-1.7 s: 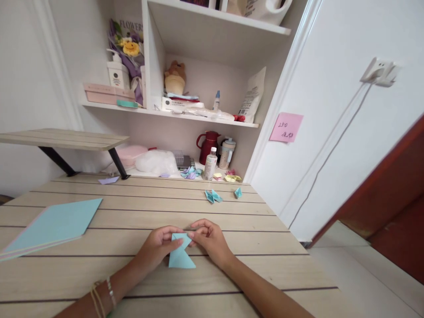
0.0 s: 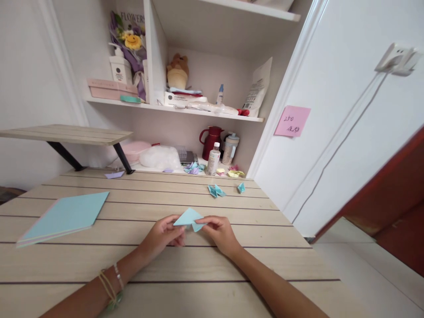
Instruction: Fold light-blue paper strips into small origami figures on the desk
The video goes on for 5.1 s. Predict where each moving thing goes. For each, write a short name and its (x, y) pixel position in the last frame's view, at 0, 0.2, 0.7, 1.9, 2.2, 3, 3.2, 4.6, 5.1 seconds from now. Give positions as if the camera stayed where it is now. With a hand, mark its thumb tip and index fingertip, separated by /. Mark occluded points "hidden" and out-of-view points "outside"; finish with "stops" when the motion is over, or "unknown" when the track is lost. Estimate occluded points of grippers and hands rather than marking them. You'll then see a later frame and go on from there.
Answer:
light-blue folded origami paper: (189, 219) (189, 220) (189, 225) (184, 234) (184, 236) (189, 230) (187, 224) (190, 227) (189, 232)
right hand: (200, 227)/(196, 223) (200, 228)/(195, 223) (196, 235)/(192, 228) (195, 227)/(194, 225) (194, 229)/(193, 226) (202, 216)/(198, 204) (195, 225)/(189, 221) (197, 225)/(194, 220) (198, 233)/(190, 229)

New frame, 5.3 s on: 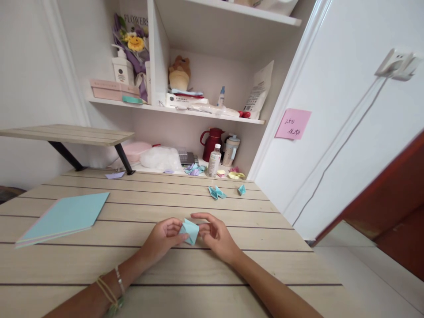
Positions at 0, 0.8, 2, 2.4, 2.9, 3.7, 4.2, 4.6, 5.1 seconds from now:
light-blue folded origami paper: (190, 232) (192, 235) (192, 224) (192, 226) (194, 232) (197, 234) (191, 235) (192, 234) (191, 231)
left hand: (189, 237)/(187, 230) (191, 240)/(192, 238) (190, 234)/(191, 225) (187, 228)/(188, 226) (188, 236)/(188, 236) (189, 272)/(202, 241) (185, 241)/(193, 237) (188, 237)/(191, 240) (186, 227)/(185, 232)
right hand: (198, 237)/(192, 220) (191, 240)/(193, 234) (199, 225)/(200, 219) (203, 219)/(198, 219) (200, 225)/(196, 221) (200, 237)/(196, 234) (201, 237)/(191, 235) (198, 237)/(194, 236) (198, 229)/(200, 228)

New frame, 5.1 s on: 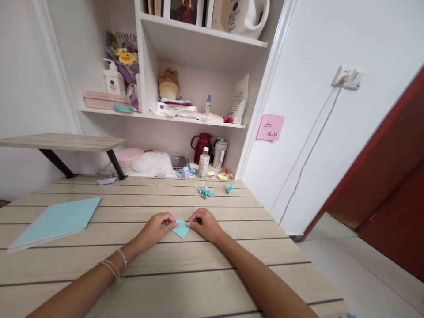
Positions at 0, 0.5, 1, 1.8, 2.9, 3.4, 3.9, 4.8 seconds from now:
light-blue folded origami paper: (181, 228) (182, 229) (178, 215) (178, 220) (180, 227) (178, 237) (183, 235) (185, 225)
left hand: (176, 224)/(175, 229) (176, 229)/(180, 231) (170, 217)/(171, 219) (171, 223)/(170, 222) (174, 225)/(174, 216) (176, 230)/(176, 228) (178, 231)/(181, 230) (180, 231)/(179, 230)
right hand: (188, 226)/(189, 225) (188, 228)/(188, 225) (189, 222)/(185, 212) (189, 224)/(189, 220) (188, 222)/(188, 223) (184, 228)/(185, 222) (186, 223)/(187, 222) (183, 226)/(184, 219)

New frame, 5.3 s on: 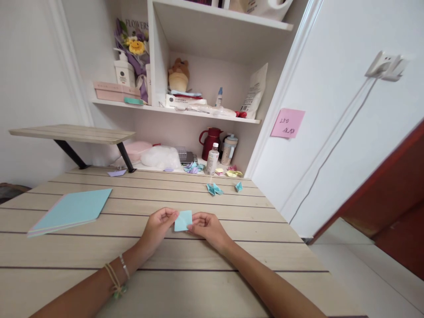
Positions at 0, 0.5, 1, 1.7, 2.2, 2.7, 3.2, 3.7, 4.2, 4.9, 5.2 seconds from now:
light-blue folded origami paper: (183, 221) (187, 223) (187, 216) (189, 219) (184, 227) (184, 233) (187, 220) stops
left hand: (181, 214)/(180, 217) (184, 220)/(183, 223) (184, 224)/(183, 217) (186, 224)/(190, 217) (186, 220)/(188, 227) (188, 225)/(186, 228) (189, 226)/(186, 222) (190, 228)/(187, 219) (185, 216)/(186, 221) (187, 220)/(181, 218) (190, 224)/(186, 225)
right hand: (189, 230)/(189, 223) (191, 225)/(191, 228) (195, 221)/(194, 218) (195, 217)/(194, 218) (192, 222)/(189, 223) (191, 225)/(190, 227) (192, 218)/(192, 223) (189, 223)/(190, 228) (192, 222)/(186, 219) (192, 224)/(187, 217) (190, 226)/(185, 220)

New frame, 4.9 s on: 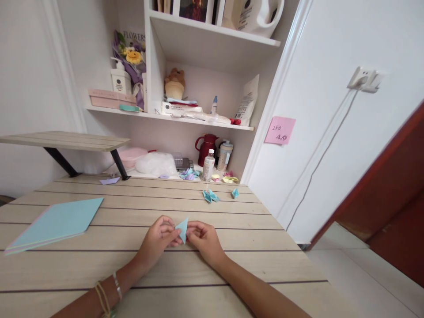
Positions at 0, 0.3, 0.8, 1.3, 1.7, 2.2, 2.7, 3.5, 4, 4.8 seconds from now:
left hand: (182, 231)/(176, 228) (186, 235)/(181, 236) (183, 234)/(184, 229) (182, 235)/(183, 231) (180, 233)/(182, 238) (178, 229)/(180, 233) (179, 234)/(181, 236) (177, 227)/(180, 228) (181, 231)/(178, 216) (180, 237)/(184, 221)
right hand: (187, 234)/(182, 227) (185, 237)/(180, 230) (192, 230)/(189, 227) (187, 232)/(184, 231) (186, 234)/(184, 232) (187, 230)/(186, 230) (188, 235)/(184, 230) (188, 234)/(184, 234) (188, 229)/(186, 231) (188, 235)/(186, 237)

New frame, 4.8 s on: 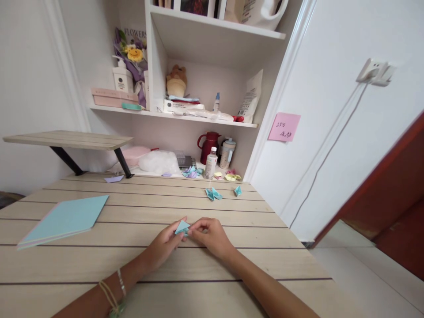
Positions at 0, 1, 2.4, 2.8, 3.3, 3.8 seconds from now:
left hand: (183, 234)/(187, 219) (187, 239)/(186, 217) (187, 232)/(188, 223) (186, 230)/(182, 224) (184, 231)/(184, 226) (186, 233)/(186, 230)
right hand: (191, 232)/(189, 234) (189, 234)/(188, 236) (191, 229)/(184, 234) (187, 235)/(188, 221) (191, 231)/(190, 223) (190, 231)/(190, 229)

